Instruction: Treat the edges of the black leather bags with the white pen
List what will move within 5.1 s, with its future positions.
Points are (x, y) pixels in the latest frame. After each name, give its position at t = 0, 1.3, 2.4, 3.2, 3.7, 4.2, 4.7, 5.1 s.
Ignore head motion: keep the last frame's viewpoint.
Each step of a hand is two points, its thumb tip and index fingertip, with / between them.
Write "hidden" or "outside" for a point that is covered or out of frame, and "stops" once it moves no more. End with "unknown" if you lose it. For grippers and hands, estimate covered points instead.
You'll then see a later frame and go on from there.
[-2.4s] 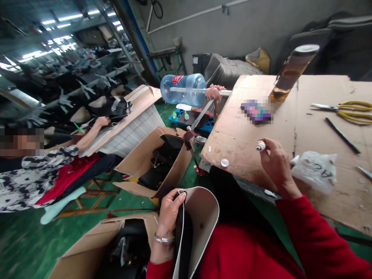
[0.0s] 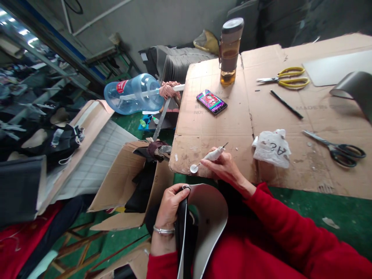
white edge pen: (214, 155) (215, 162) (229, 158) (228, 175) (158, 232) (160, 237) (163, 228) (167, 223)
black leather bag with beige lining: (201, 229) (207, 227) (189, 242) (109, 278) outside outside outside (124, 269)
left hand: (191, 189)/(190, 187) (193, 185)/(192, 183) (164, 196)/(164, 193) outside outside outside outside outside
right hand: (202, 161)/(208, 165) (204, 175)/(205, 173) (212, 160)/(210, 153) (209, 170)/(209, 163) (156, 245)/(149, 235) (157, 247)/(151, 241) (157, 245)/(156, 232) (166, 230)/(161, 230)

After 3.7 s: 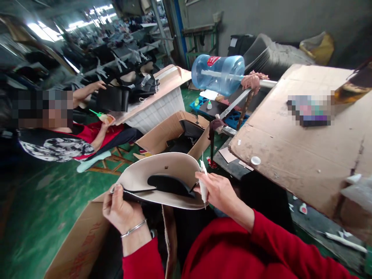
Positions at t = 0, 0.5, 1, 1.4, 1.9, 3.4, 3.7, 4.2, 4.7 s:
white edge pen: (203, 182) (204, 187) (207, 183) (211, 182) (221, 186) (225, 176) (227, 182) (222, 177) (222, 175)
black leather bag with beige lining: (163, 182) (165, 190) (169, 190) (173, 187) (188, 185) (208, 229) (195, 226) (202, 225) (211, 226)
left hand: (123, 186)/(118, 188) (123, 193)/(119, 193) (132, 190)/(127, 188) (141, 182)/(132, 177) (163, 168)/(161, 167) (141, 248)/(136, 259) (179, 166)/(181, 164) (212, 178)/(211, 169) (213, 175)/(213, 172)
right hand: (197, 190)/(197, 179) (199, 191)/(196, 184) (198, 190)/(201, 182) (208, 186)/(206, 183) (226, 194)/(216, 187) (219, 177)/(221, 176) (218, 181)/(220, 179) (218, 175)/(219, 172) (217, 173)/(219, 171)

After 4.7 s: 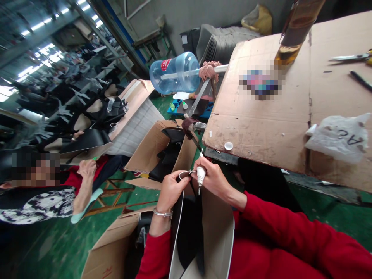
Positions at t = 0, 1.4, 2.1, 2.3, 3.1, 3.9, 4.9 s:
white edge pen: (201, 174) (203, 169) (244, 161) (270, 144) (258, 140) (263, 141) (267, 139)
black leather bag with beige lining: (201, 231) (208, 224) (219, 225) (225, 212) (229, 189) (234, 192) (232, 195)
left hand: (192, 178)/(193, 174) (196, 179)/(194, 173) (206, 178)/(203, 176) (218, 173)/(216, 172) (228, 157)/(227, 157) (235, 161)/(234, 160) (229, 160)/(228, 161)
right hand: (195, 174)/(196, 172) (192, 172)/(198, 168) (227, 158)/(222, 147) (250, 142)/(247, 143) (241, 140)/(242, 142) (247, 144)/(245, 150) (249, 139)/(246, 143)

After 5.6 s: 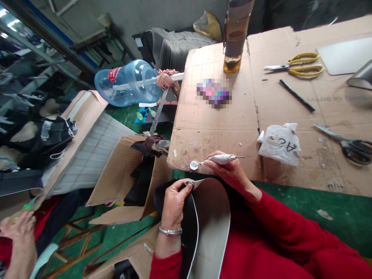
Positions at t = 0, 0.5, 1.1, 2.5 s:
white edge pen: (221, 159) (224, 162) (221, 163) (233, 158)
black leather bag with beige lining: (203, 229) (207, 227) (207, 229) (201, 239)
left hand: (194, 184)/(193, 181) (197, 182)/(195, 180) (197, 182)/(195, 180) (187, 193)/(186, 189)
right hand: (207, 163)/(207, 164) (209, 171)/(209, 172) (206, 172)/(207, 173) (215, 160)/(213, 158)

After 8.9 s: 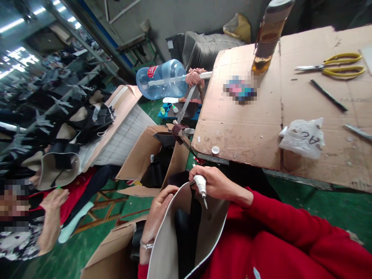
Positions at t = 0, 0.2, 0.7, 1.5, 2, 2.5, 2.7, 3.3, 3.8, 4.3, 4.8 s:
white edge pen: (201, 184) (199, 190) (195, 194) (207, 172) (245, 142) (239, 143) (243, 140) (246, 141) (246, 142) (245, 143) (243, 143)
black leather bag with beige lining: (186, 231) (188, 234) (192, 235) (207, 218) (219, 201) (221, 194) (221, 194) (224, 195) (226, 196) (230, 200) (223, 199)
left hand: (176, 192)/(179, 192) (181, 198)/(183, 194) (190, 195)/(187, 185) (195, 178)/(195, 178) (212, 165)/(211, 167) (218, 161)/(216, 162) (218, 161)/(217, 162) (223, 162)/(222, 162) (222, 162)/(222, 163) (227, 165)/(225, 169) (215, 163)/(213, 165)
right hand: (196, 187)/(191, 181) (193, 190)/(189, 186) (189, 192)/(185, 189) (196, 173)/(197, 169) (230, 143)/(231, 143) (226, 146)/(227, 147) (229, 143)/(229, 147) (233, 146)/(233, 150) (232, 147)/(232, 150) (234, 146)/(236, 154) (228, 146)/(228, 146)

